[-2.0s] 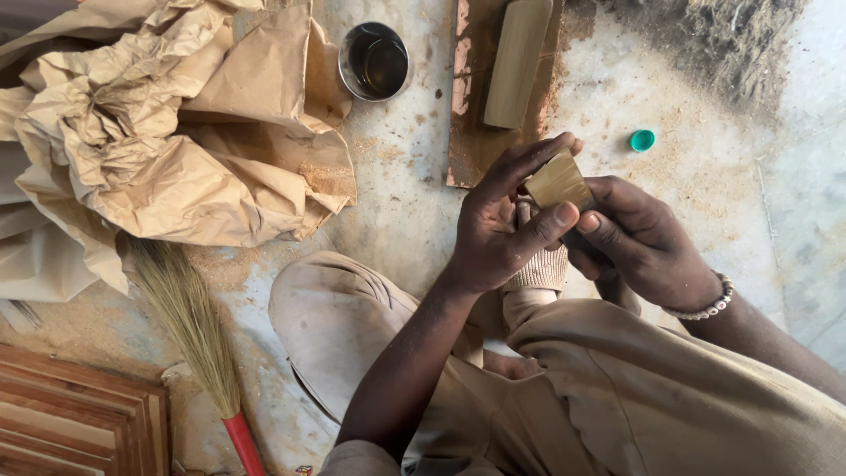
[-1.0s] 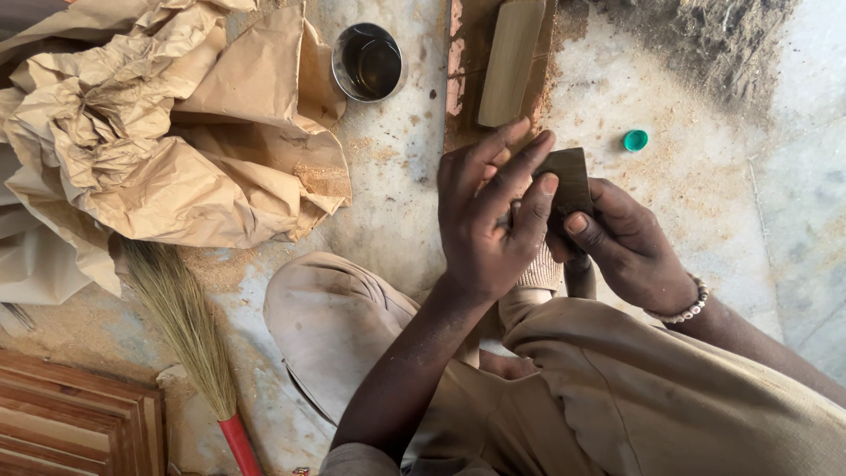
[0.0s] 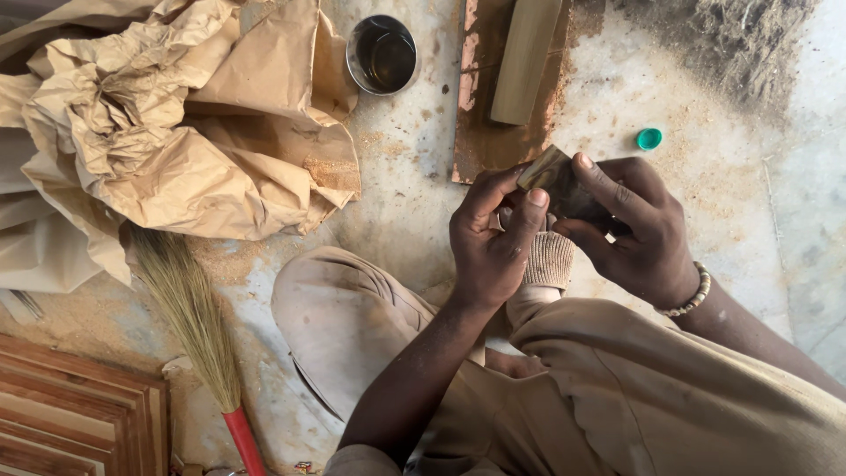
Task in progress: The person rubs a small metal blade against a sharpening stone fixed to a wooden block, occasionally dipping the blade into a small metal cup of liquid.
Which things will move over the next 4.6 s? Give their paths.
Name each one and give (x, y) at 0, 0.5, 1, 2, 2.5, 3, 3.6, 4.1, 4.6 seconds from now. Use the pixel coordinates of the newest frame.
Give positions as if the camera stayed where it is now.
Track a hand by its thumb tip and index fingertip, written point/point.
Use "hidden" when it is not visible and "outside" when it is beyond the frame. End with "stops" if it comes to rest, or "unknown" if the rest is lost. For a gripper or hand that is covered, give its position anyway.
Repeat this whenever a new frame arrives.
wide metal chisel with dark handle: (582, 201) (583, 205) (582, 210) (588, 203) (579, 194) (564, 208) (596, 182) (599, 185) (601, 190)
small steel cup: (382, 54) (382, 54) (382, 54) (382, 54) (382, 54) (382, 54) (382, 54) (449, 50) (503, 68)
left hand: (540, 194)/(539, 167) (550, 211)/(556, 164) (557, 178)/(554, 174) (444, 133)/(383, 102) (390, 57)/(373, 20) (396, 53)/(390, 65) (431, 75)/(357, 26) (457, 78)/(412, 6) (483, 88)/(493, 17)
right hand: (559, 232)/(578, 163) (562, 232)/(583, 169) (562, 231)/(582, 174) (565, 237)/(588, 163) (562, 233)/(581, 158) (549, 245)/(559, 174) (576, 212)/(596, 137) (573, 220)/(593, 143) (575, 221)/(596, 145)

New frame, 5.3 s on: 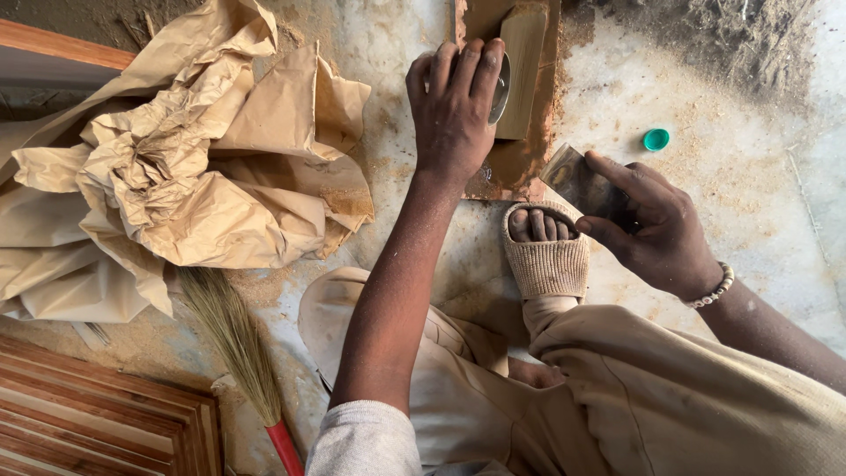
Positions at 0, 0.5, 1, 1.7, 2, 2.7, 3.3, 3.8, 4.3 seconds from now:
wide metal chisel with dark handle: (603, 198) (603, 190) (591, 125) (691, 99) (691, 157) (705, 66) (703, 61) (724, 113) (697, 151)
small steel cup: (496, 87) (467, 65) (380, 68) (385, 58) stops
left hand: (475, 93)/(493, 40) (488, 87)/(451, 21) (426, 77)/(336, 48) (539, 157)/(527, 79) (532, 194)/(533, 98) (529, 134)/(519, 38) (516, 126)/(506, 40) (539, 161)/(531, 68) (530, 197)/(529, 105)
right hand: (581, 229)/(592, 156) (583, 224)/(596, 151) (597, 145)/(591, 113) (566, 82)/(546, 72) (569, 122)/(544, 121) (570, 41)/(541, 28) (560, 44)/(533, 16) (574, 74)/(550, 68) (570, 123)/(534, 117)

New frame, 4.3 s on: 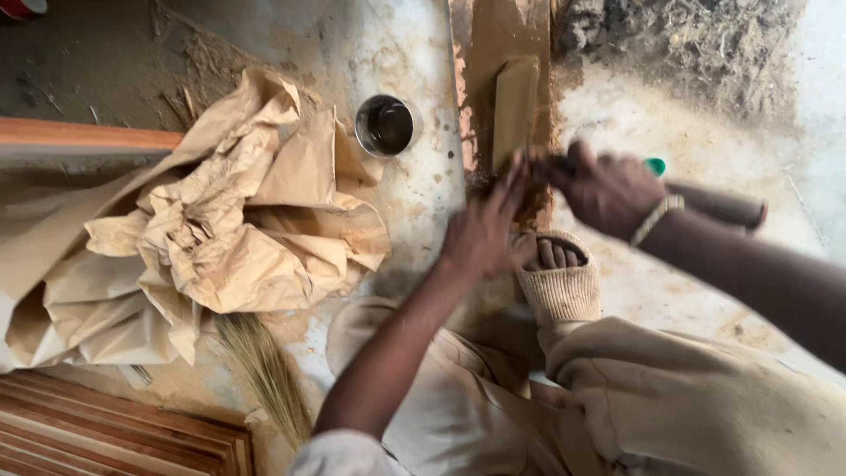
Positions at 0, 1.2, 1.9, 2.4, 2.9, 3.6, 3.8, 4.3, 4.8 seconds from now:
wide metal chisel with dark handle: (677, 197) (702, 100) (678, 181) (665, 178) (683, 115) (687, 171) (687, 146) (645, 147) (686, 114)
left hand: (527, 241)/(517, 160) (541, 186)/(522, 97) (544, 255)/(522, 153) (544, 243)/(523, 150) (529, 187)/(512, 107) (549, 239)/(538, 152) (551, 193)/(525, 123) (521, 201)/(513, 126) (550, 183)/(524, 100)
right hand: (554, 177)/(522, 172) (562, 105)/(537, 89) (555, 180)/(525, 169) (549, 177)/(515, 162) (548, 115)/(527, 100) (578, 160)/(583, 133) (571, 143)/(549, 122) (532, 152)/(512, 134) (560, 114)/(530, 100)

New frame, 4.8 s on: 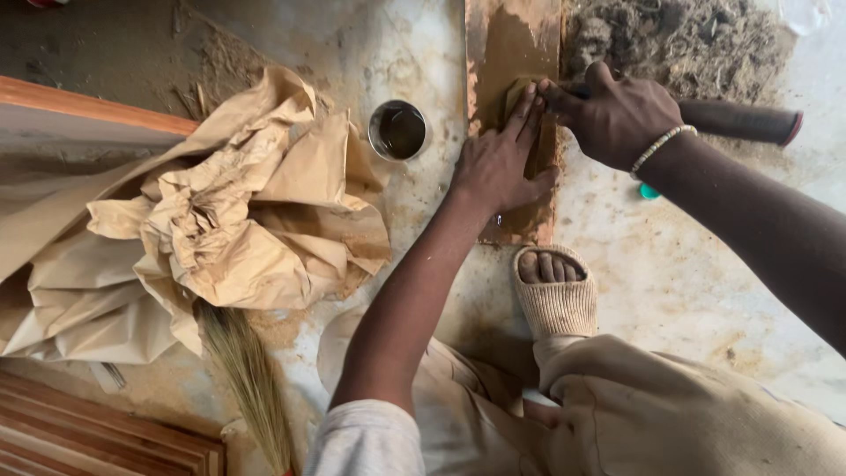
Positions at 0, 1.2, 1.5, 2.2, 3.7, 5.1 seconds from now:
wide metal chisel with dark handle: (690, 115) (686, 154) (690, 146) (666, 123) (703, 74) (676, 100)
left hand: (555, 183)/(531, 100) (556, 216)/(530, 138) (545, 197)/(526, 125) (538, 175)/(511, 100) (574, 133)/(549, 47) (546, 164)/(516, 81)
right hand: (567, 113)/(537, 100) (564, 158)/(540, 146) (563, 133)/(530, 128) (542, 122)/(524, 99) (565, 78)/(551, 62) (554, 101)/(536, 79)

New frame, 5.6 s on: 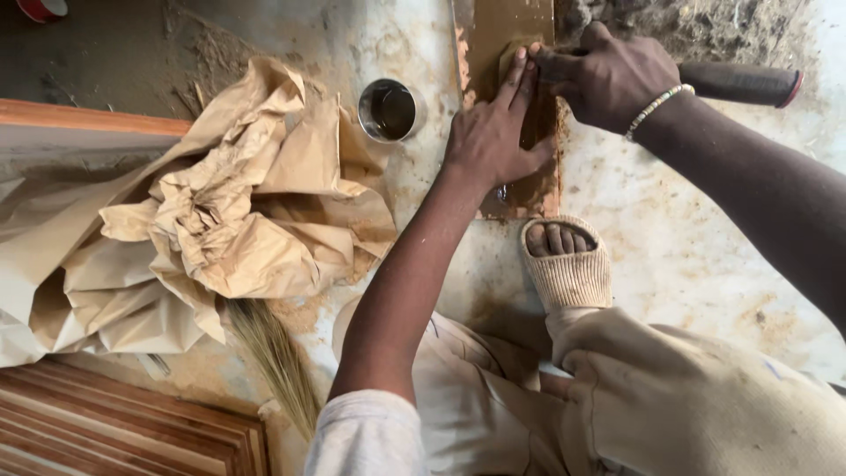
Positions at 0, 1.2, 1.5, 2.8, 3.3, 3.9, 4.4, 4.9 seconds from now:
wide metal chisel with dark handle: (691, 78) (682, 160) (688, 85) (707, 46) (711, 55) (713, 132) (712, 147) (701, 142)
left hand: (558, 146)/(529, 51) (549, 226)/(518, 141) (543, 150)/(513, 70) (544, 142)/(521, 47) (553, 145)/(531, 55) (553, 190)/(535, 113) (559, 213)/(546, 121) (557, 222)/(539, 126)
right hand: (553, 83)/(533, 53) (556, 153)/(527, 132) (547, 94)/(528, 61) (559, 60)/(533, 36) (564, 68)/(537, 48) (575, 124)/(543, 104) (577, 155)/(550, 129) (564, 141)/(537, 119)

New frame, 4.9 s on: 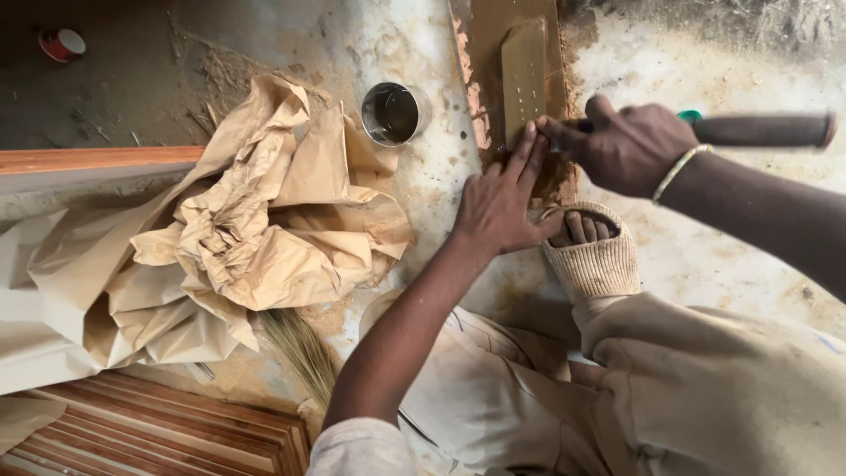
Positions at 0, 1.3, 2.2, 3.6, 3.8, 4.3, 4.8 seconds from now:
wide metal chisel with dark handle: (705, 131) (695, 147) (696, 151) (681, 147) (704, 44) (709, 1) (716, 20)
left hand: (560, 222)/(533, 127) (537, 230)/(521, 138) (539, 223)/(525, 131) (536, 226)/(512, 143) (542, 138)/(519, 48) (544, 119)/(511, 34) (549, 131)/(523, 39)
right hand: (559, 141)/(530, 120) (557, 140)/(522, 126) (559, 145)/(529, 127) (545, 151)/(514, 129) (553, 65)/(526, 31) (549, 39)/(535, 29) (548, 59)/(527, 33)

